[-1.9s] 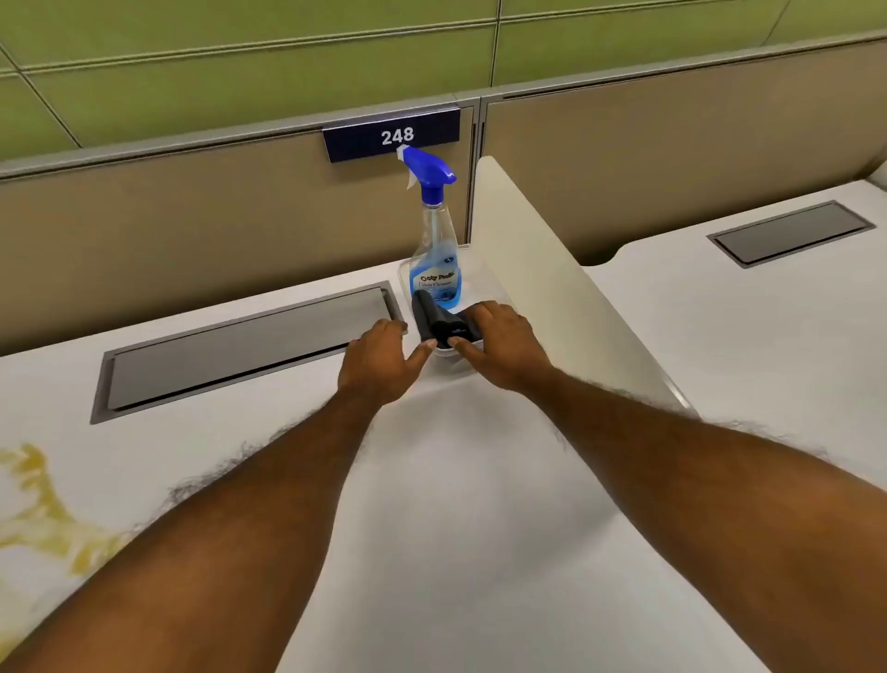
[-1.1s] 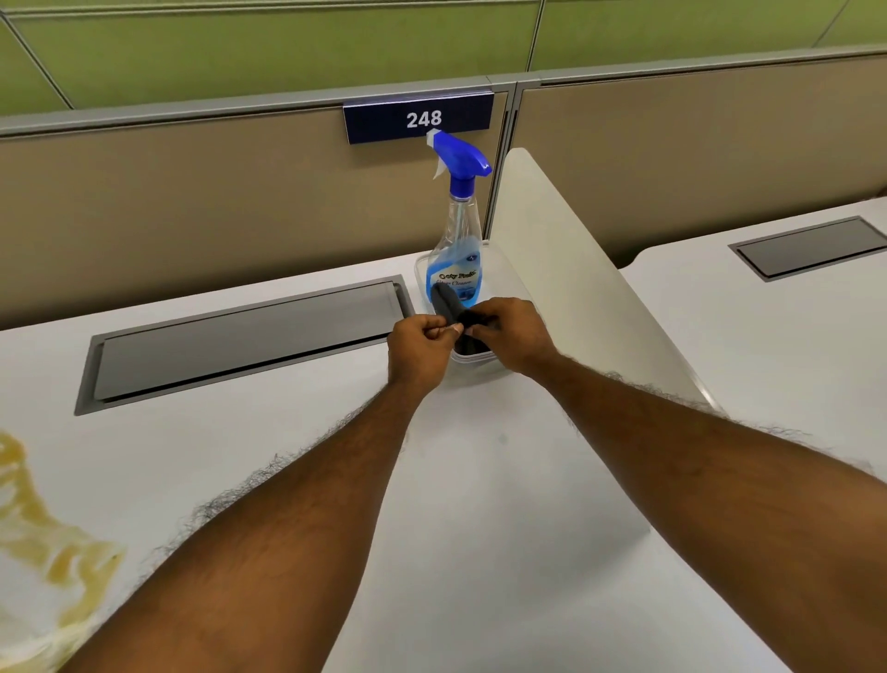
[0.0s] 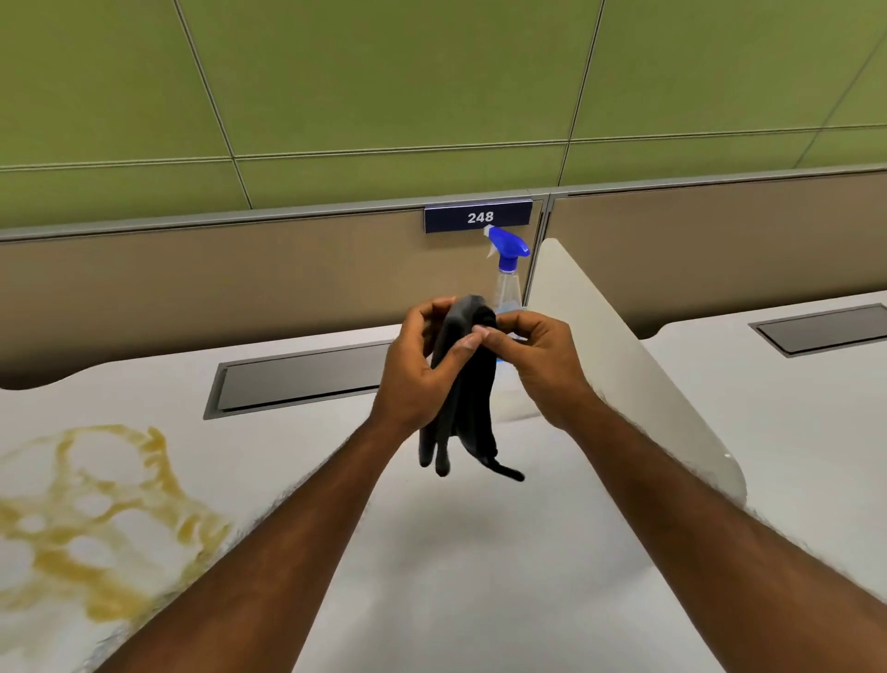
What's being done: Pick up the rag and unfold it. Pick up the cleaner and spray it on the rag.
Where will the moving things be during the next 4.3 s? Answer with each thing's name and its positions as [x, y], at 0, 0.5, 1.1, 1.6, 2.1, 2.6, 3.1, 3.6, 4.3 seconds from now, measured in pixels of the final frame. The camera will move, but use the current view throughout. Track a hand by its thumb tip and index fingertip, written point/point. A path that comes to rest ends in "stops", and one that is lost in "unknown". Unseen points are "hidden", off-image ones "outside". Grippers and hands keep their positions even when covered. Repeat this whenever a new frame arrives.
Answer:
dark gray rag: [464, 389] [432, 421] [408, 383] [404, 356] [403, 350] [376, 339] [380, 370] [381, 375] [388, 379]
blue spray cleaner bottle: [507, 289] [507, 289] [507, 289] [504, 295] [508, 291] [527, 333] [502, 474] [501, 504] [511, 509]
left hand: [476, 337]/[455, 304] [403, 336]/[414, 285] [393, 324]/[397, 257] [389, 304]/[389, 243] [385, 297]/[383, 240] [355, 270]/[354, 206] [355, 287]/[345, 219] [353, 291]/[343, 217] [355, 299]/[353, 226]
right hand: [481, 330]/[477, 326] [470, 356]/[462, 355] [490, 353]/[489, 350] [489, 286]/[515, 267] [489, 262]/[501, 252] [511, 277]/[507, 250] [469, 431]/[466, 414] [452, 451]/[453, 437] [472, 449]/[474, 420]

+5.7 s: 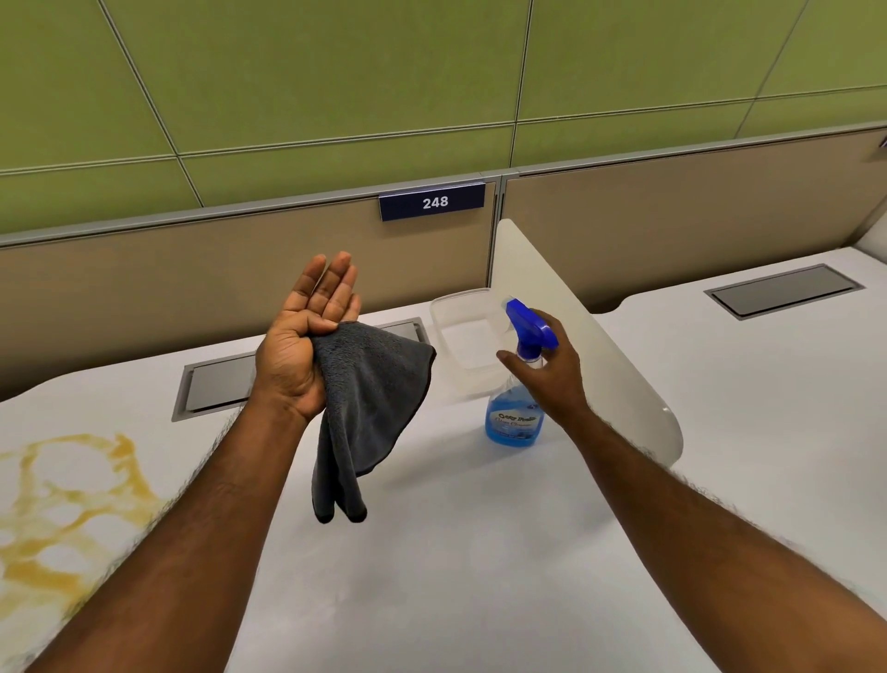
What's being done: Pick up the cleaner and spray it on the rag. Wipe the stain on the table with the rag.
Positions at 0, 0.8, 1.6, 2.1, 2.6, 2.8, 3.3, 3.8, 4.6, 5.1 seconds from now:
dark gray rag: [366, 400] [339, 439] [191, 516] [54, 592] [68, 663] [62, 672] [108, 643] [110, 656] [139, 595] [131, 590]
left hand: [338, 331]/[340, 258] [303, 370]/[313, 292] [76, 506]/[116, 462] outside outside outside outside outside outside outside
right hand: [502, 354]/[531, 315] [394, 415]/[385, 382] [221, 470]/[225, 460] [136, 557]/[120, 556] outside outside/[123, 658] outside/[69, 606] outside/[74, 631] [57, 649]/[111, 563] [45, 642]/[105, 559]

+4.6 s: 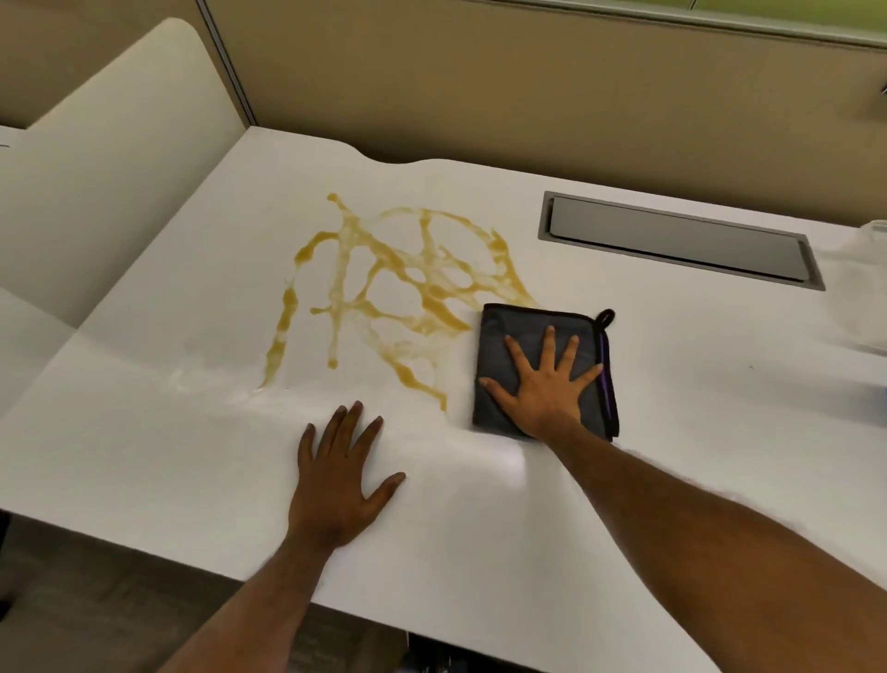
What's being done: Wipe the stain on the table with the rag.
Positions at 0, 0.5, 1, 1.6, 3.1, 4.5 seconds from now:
dark gray rag: [543, 372] [534, 364] [527, 372] [496, 382] [456, 383] [396, 373]
left hand: [396, 474]/[375, 423] [396, 475]/[375, 423] [395, 472]/[376, 423] [394, 473]/[374, 422] [324, 484]/[329, 439] [207, 378]/[198, 349]
right hand: [486, 379]/[513, 335] [477, 369]/[505, 330] [489, 369]/[500, 343] [432, 388]/[462, 349] [396, 389]/[430, 351] [356, 382]/[372, 349]

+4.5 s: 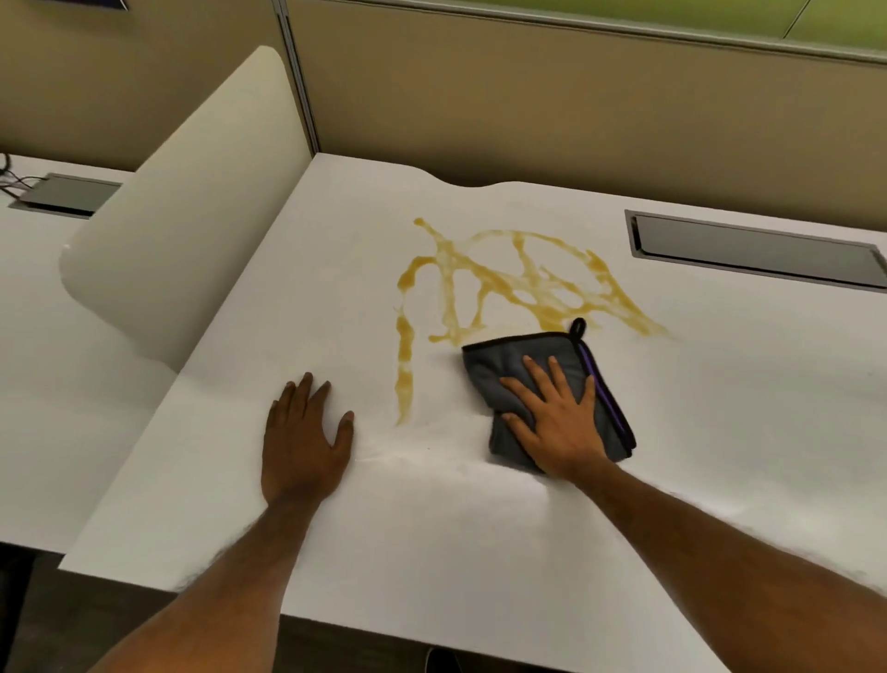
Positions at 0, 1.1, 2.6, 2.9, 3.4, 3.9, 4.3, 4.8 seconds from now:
dark gray rag: [546, 400] [486, 367] [514, 338] [477, 339] [449, 317] [446, 302] [461, 290] [433, 306]
left hand: [346, 416]/[322, 386] [345, 415]/[323, 386] [347, 414]/[322, 377] [358, 349]/[344, 311] [355, 323]/[347, 293] stops
right hand: [508, 412]/[507, 375] [430, 389]/[447, 344] [461, 343]/[482, 314] [428, 357]/[442, 323] [400, 327]/[419, 305] [400, 308]/[414, 287] [402, 300]/[429, 268] [377, 321]/[398, 288]

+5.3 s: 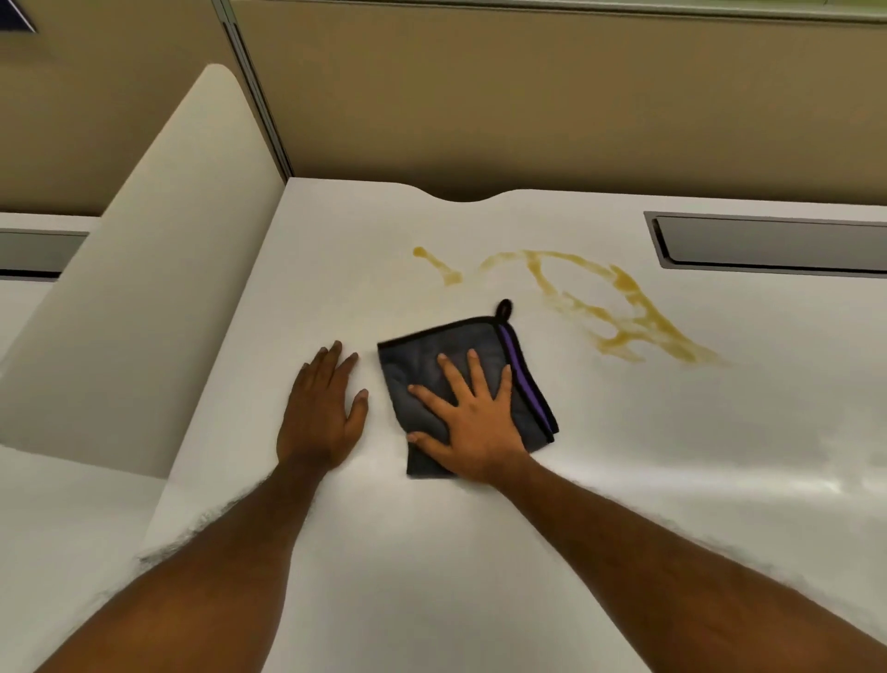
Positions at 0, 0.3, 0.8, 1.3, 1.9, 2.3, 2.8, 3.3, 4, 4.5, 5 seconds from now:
dark gray rag: [464, 395] [535, 352] [532, 329] [525, 315] [507, 282] [490, 279] [477, 251] [464, 239] [505, 285] [538, 318] [633, 365]
left hand: [361, 391]/[351, 355] [366, 395]/[351, 355] [368, 393]/[351, 360] [397, 337]/[382, 306] [399, 334]/[384, 301] [399, 332]/[384, 299] [398, 332]/[383, 300] [398, 331]/[386, 304] stops
right hand: [413, 432]/[416, 383] [473, 369]/[497, 325] [470, 345]/[492, 305] [469, 333]/[482, 293] [469, 293]/[476, 265] [449, 298]/[454, 262] [429, 260]/[445, 233] [414, 247]/[434, 221] [469, 305]/[471, 270] [501, 333]/[506, 302] [576, 370]/[598, 336]

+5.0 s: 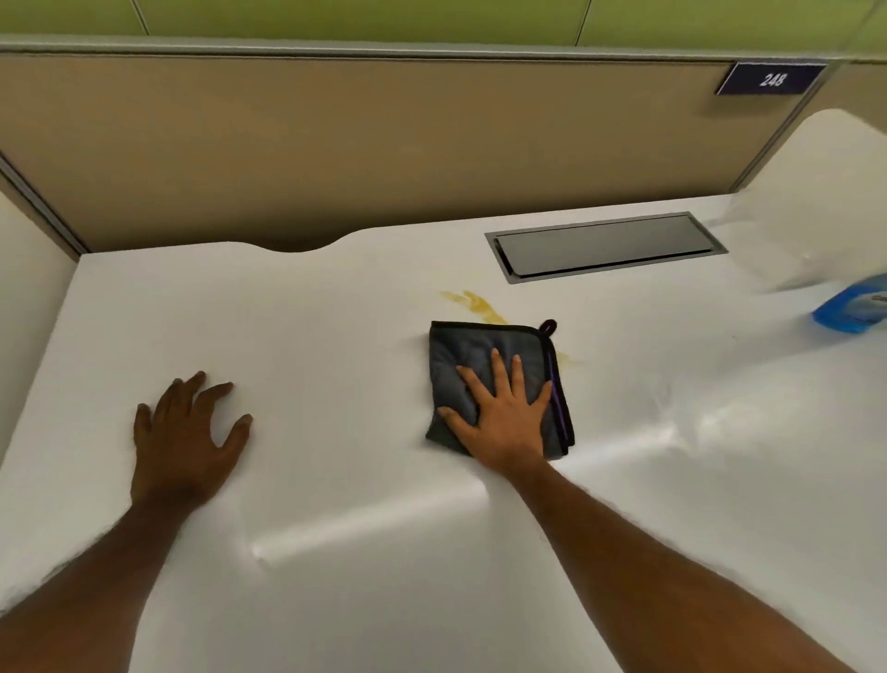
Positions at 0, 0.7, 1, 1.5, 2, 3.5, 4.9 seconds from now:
dark gray rag: [498, 389] [525, 425] [566, 381] [584, 355] [527, 332] [468, 310] [682, 392]
left hand: [244, 421]/[226, 390] [349, 423]/[338, 400] [404, 396]/[390, 378] [421, 375]/[401, 348] [422, 375]/[401, 344] [409, 367]/[396, 343] [421, 375]/[400, 349]
right hand: [445, 408]/[462, 366] [505, 467]/[489, 420] [515, 402]/[532, 353] [529, 370]/[552, 328] [485, 351]/[490, 317] [431, 326]/[428, 297] [644, 401]/[641, 368]

